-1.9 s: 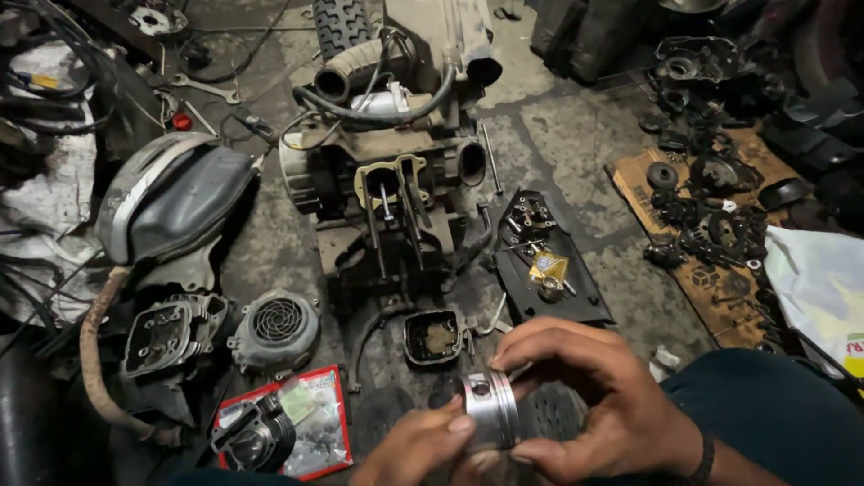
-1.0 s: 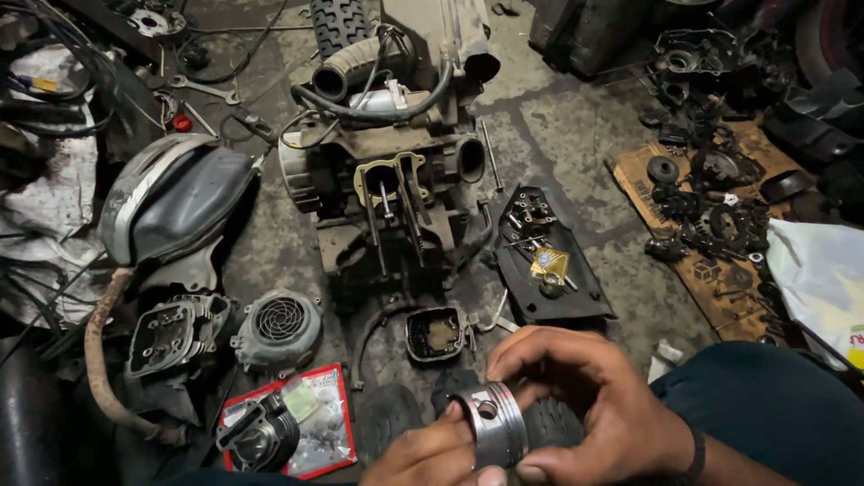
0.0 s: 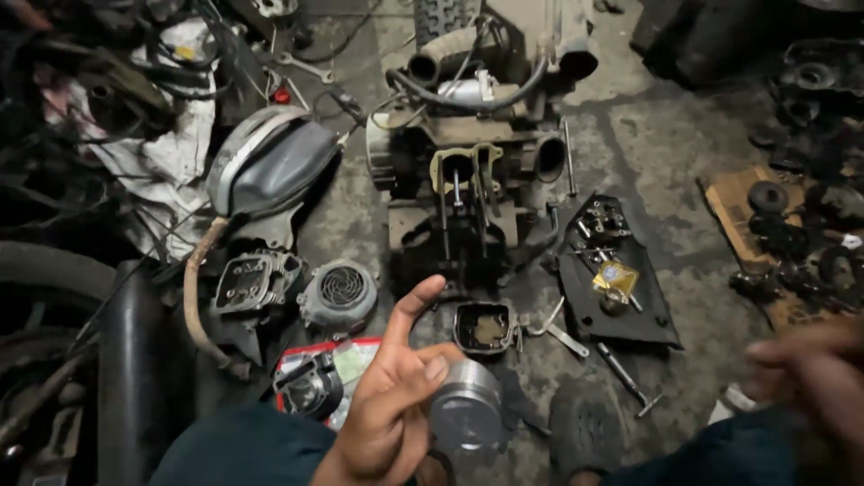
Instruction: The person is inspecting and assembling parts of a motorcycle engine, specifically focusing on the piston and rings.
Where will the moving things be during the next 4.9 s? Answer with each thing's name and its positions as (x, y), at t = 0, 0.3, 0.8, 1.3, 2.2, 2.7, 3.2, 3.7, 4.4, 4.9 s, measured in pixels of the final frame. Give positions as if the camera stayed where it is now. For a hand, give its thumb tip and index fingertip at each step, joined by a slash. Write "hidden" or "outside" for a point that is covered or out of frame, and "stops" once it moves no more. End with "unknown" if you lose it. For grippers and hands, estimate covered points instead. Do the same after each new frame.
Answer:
silver engine piston with rings: (466, 404) (471, 419) (506, 371) (530, 403) (530, 415) (527, 416) (499, 413) (461, 415) (494, 384) (504, 407)
left hand: (444, 365)/(437, 288) (452, 368)/(460, 289) (488, 393)/(406, 321) (519, 441)/(450, 398) (520, 458)/(474, 424) (516, 456)/(470, 418) (466, 416)/(430, 355) (432, 374)/(441, 307) (476, 365)/(463, 330) (485, 375)/(476, 338)
right hand: (773, 346)/(754, 353) (816, 350)/(771, 359) (602, 394)/(587, 336) (556, 444)/(546, 363) (558, 458)/(547, 372) (550, 462)/(550, 375) (571, 469)/(551, 397) (560, 474)/(543, 420) (528, 452)/(529, 358) (523, 450)/(516, 368)

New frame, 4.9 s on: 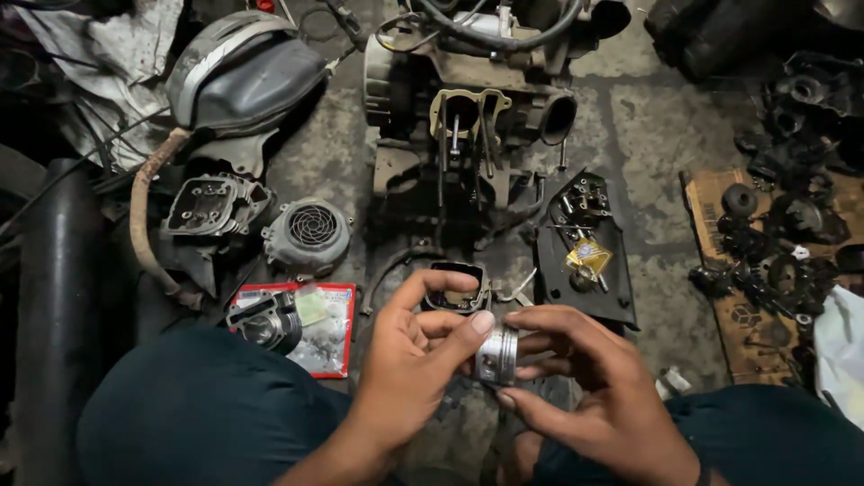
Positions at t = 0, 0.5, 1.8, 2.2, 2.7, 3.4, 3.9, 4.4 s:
silver engine piston with rings: (495, 355) (498, 357) (495, 349) (513, 360) (519, 380) (519, 359) (483, 344) (482, 340)
left hand: (481, 321)/(471, 284) (483, 331)/(465, 282) (481, 345)/(459, 292) (502, 384)/(473, 350) (488, 427)/(484, 399) (506, 386)/(480, 359) (451, 307)/(456, 280) (466, 310)/(456, 286)
right hand: (510, 397)/(512, 318) (512, 397)/(516, 320) (531, 388)/(537, 308) (530, 404)/(532, 326) (542, 417)/(540, 338) (530, 409)/(540, 333) (517, 365)/(513, 319) (504, 380)/(505, 300)

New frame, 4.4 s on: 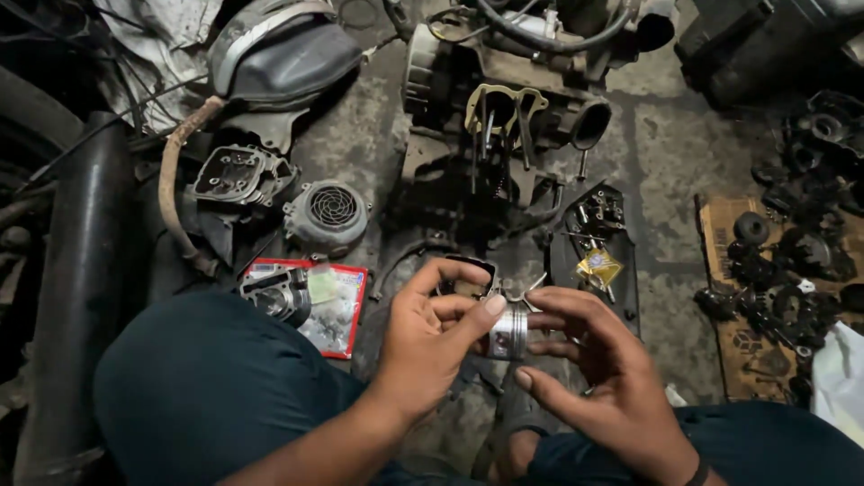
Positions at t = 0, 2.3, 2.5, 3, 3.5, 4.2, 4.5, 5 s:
silver engine piston with rings: (506, 335) (471, 205) (414, 224) (500, 294) (528, 318) (497, 316) (496, 311) (499, 302)
left hand: (494, 304)/(484, 280) (456, 242)/(438, 175) (426, 247)/(394, 181) (504, 330)/(518, 266) (524, 350)/(542, 280) (494, 346)/(514, 275) (475, 318)/(487, 270) (490, 341)/(509, 264)
right hand: (524, 377)/(533, 298) (697, 391)/(789, 378) (588, 253)/(609, 250) unknown

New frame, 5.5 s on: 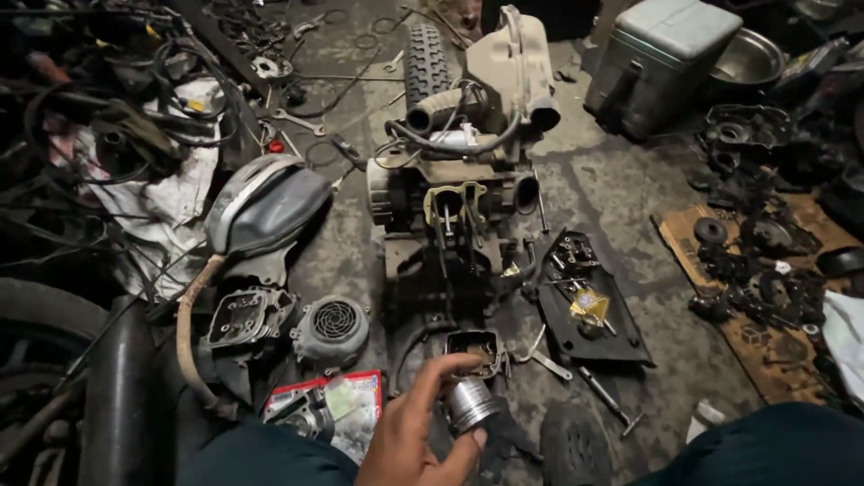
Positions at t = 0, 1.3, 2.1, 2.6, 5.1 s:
silver engine piston with rings: (470, 404) (497, 443) (457, 270) (466, 296) (488, 377)
left hand: (474, 434)/(471, 358) (492, 464)/(508, 399) (467, 291)/(456, 228) (477, 319)/(469, 256) (484, 386)/(499, 337)
right hand: (775, 358)/(814, 291) (573, 452)/(555, 381) (530, 282)/(529, 208) (523, 318)/(515, 239) unknown

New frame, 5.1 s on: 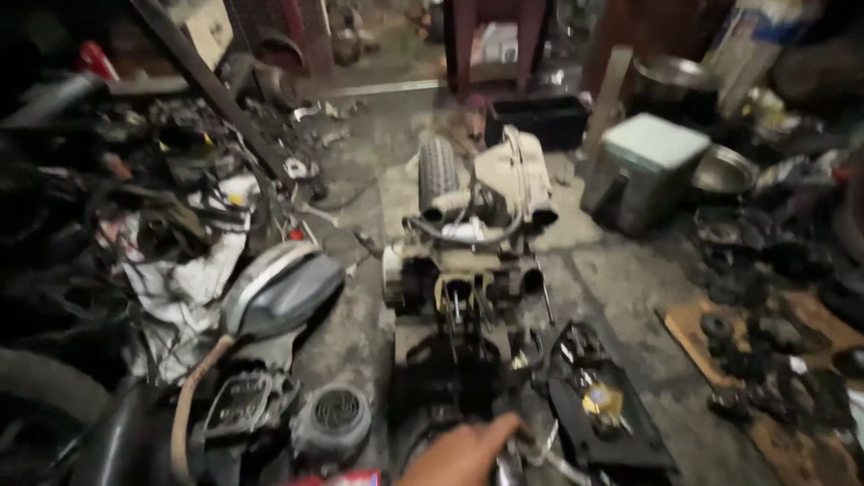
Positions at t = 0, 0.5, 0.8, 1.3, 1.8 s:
silver engine piston with rings: (508, 471) (512, 470) (515, 466) (456, 331) (506, 286)
left hand: (504, 480)/(517, 429) outside/(528, 435) (513, 482)/(531, 431) (466, 348)/(439, 301) (519, 299)/(492, 249)

